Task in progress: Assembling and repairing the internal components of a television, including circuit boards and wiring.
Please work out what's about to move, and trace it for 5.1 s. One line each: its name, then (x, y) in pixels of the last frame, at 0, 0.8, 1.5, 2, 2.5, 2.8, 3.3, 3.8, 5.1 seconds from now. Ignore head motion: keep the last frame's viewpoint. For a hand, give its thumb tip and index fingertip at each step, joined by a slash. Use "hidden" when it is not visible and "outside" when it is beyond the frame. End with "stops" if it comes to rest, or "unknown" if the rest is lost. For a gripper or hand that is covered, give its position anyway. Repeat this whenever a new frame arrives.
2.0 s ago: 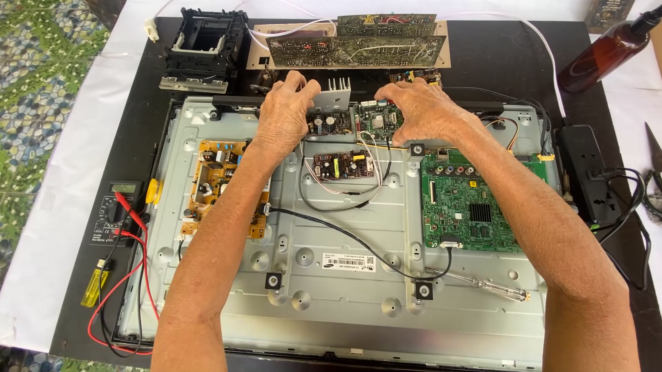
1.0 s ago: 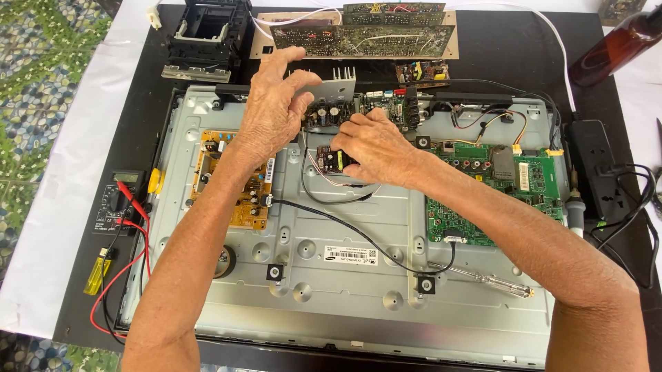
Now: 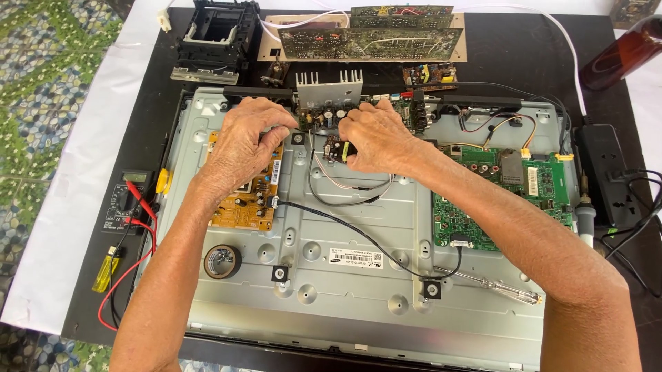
orange power supply board: (241, 182) (232, 184) (229, 183) (226, 183) (229, 167) (213, 159) (246, 127) (261, 116) (242, 169)
left hand: (287, 123)/(298, 127) (203, 155)/(195, 142) (206, 169)/(190, 159) (199, 173)/(186, 161) (195, 152)/(194, 148) (174, 149)/(175, 143) (211, 108)/(201, 105) (223, 94)/(197, 93) (214, 157)/(214, 151)
right hand: (352, 160)/(351, 141) (285, 159)/(271, 141) (282, 182)/(258, 139) (281, 168)/(266, 129) (294, 140)/(286, 108) (308, 125)/(301, 110) (333, 106)/(323, 102) (379, 193)/(348, 192) (348, 227)/(354, 235)

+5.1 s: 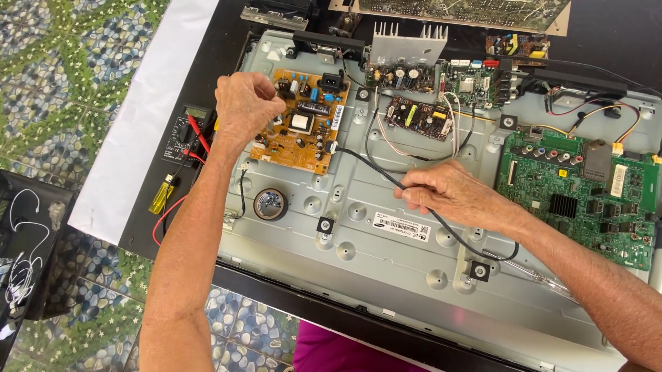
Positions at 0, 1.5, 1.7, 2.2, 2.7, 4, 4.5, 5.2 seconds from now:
orange power supply board: (300, 121) (302, 134) (298, 135) (300, 133) (301, 130) (294, 134) stops
long black cable with white connectors: (424, 205) (425, 207) (424, 205) (423, 202) (425, 200) (399, 220) stops
short black wire with white plug: (242, 191) (242, 191) (242, 191) (242, 191) (242, 191) (242, 191) (235, 189) (231, 217)
left hand: (275, 105)/(275, 98) (276, 118)/(278, 114) (273, 119)/(273, 114) (274, 113)/(265, 106) (278, 111)/(269, 102) (251, 163)/(240, 173) (251, 191)/(243, 203) (277, 227)/(254, 225)
right hand: (401, 196)/(404, 205) (407, 202)/(408, 211) (406, 201)/(406, 209) (410, 198)/(407, 206) (409, 198)/(409, 206) (427, 208)/(419, 191) (430, 207)/(420, 197) (443, 208)/(432, 203)

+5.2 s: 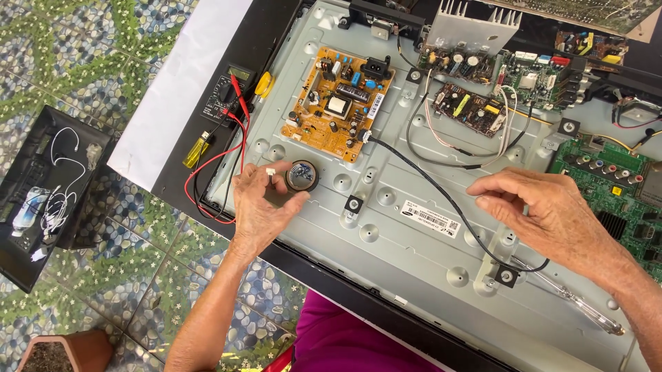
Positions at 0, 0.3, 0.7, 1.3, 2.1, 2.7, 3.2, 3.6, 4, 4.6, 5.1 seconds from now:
short black wire with white plug: (270, 176) (282, 173) (260, 181) (274, 207) (265, 156) (278, 149) (279, 150) (282, 151) (290, 149) stops
left hand: (306, 195)/(284, 190) (312, 189)/(296, 164) (292, 191)/(274, 176) (289, 208)/(283, 198) (276, 155)/(276, 156) (288, 148)/(288, 150) (290, 157)/(288, 157) stops
right hand: (482, 202)/(471, 196) (488, 205)/(474, 199) (484, 206)/(472, 198) (483, 211)/(471, 205) (360, 163)/(354, 171) (307, 140)/(308, 145) (295, 127)/(302, 134) stops

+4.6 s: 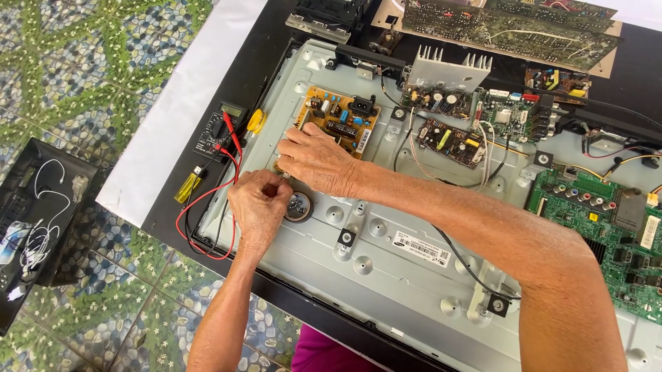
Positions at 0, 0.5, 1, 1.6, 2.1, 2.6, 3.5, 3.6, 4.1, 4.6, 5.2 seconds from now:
short black wire with white plug: (282, 181) (283, 181) (283, 182) (283, 182) (282, 181) (283, 181) (282, 182) (276, 198) stops
left hand: (283, 186)/(284, 187) (283, 185)/(283, 189) (284, 186)/(283, 188) (283, 186)/(283, 188) (283, 187)/(284, 189) (284, 184)/(284, 187) (286, 182)/(283, 184) (272, 176)/(272, 173) (224, 144)/(196, 125) (232, 116)/(203, 135) (241, 124)/(212, 124)
right hand: (284, 161)/(293, 166) (284, 161)/(293, 166) (279, 166)/(293, 166) (285, 168)/(294, 166) (282, 167)/(293, 167) (282, 167)/(294, 167) (291, 164)/(296, 168) (292, 166)/(298, 169) (382, 196)/(375, 194) (481, 233)/(471, 216) (502, 252)/(486, 228)

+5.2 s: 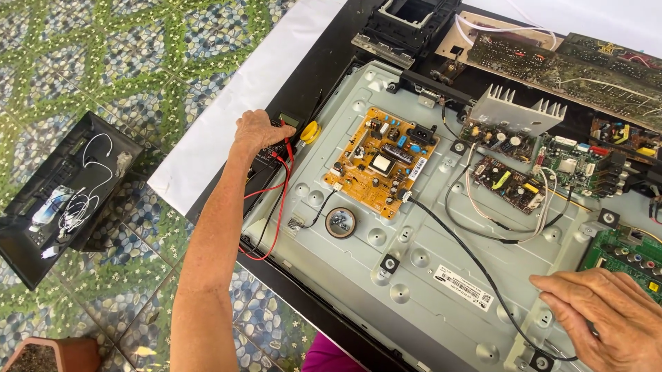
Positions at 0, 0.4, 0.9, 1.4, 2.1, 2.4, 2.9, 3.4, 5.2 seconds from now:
black multimeter with test leads: (272, 143) (275, 140) (259, 126) (248, 125) (276, 138) stops
small yellow plastic piece: (310, 132) (310, 132) (310, 132) (310, 132) (310, 132) (310, 132) (302, 117) (313, 132) (313, 123)
left hand: (293, 130)/(265, 125) (287, 126)/(265, 125) (257, 116)/(241, 118) (244, 112)/(230, 119) (283, 117)/(267, 125) (289, 139)/(319, 114) (295, 129)/(312, 109) (296, 138)/(321, 126) (204, 187)/(206, 181)
right hand: (549, 304)/(534, 276) (550, 301)/(536, 274) (557, 308)/(541, 281) (554, 307)/(534, 284) (551, 313)/(533, 289) (554, 314)/(540, 290) (557, 315)/(541, 292) (559, 317)/(543, 295) unknown

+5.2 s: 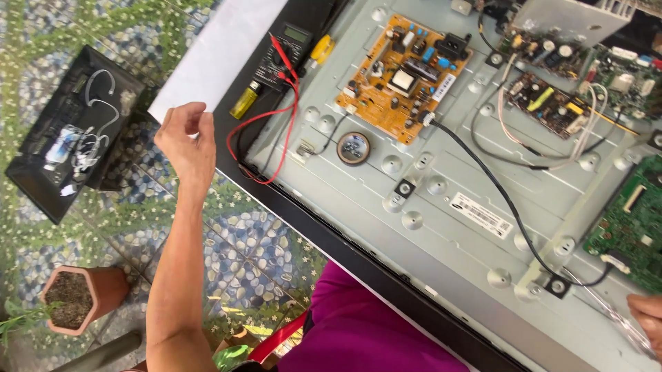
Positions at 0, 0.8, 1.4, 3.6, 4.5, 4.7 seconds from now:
left hand: (205, 114)/(207, 108) (327, 192)/(323, 172) (419, 289)/(422, 298) unknown

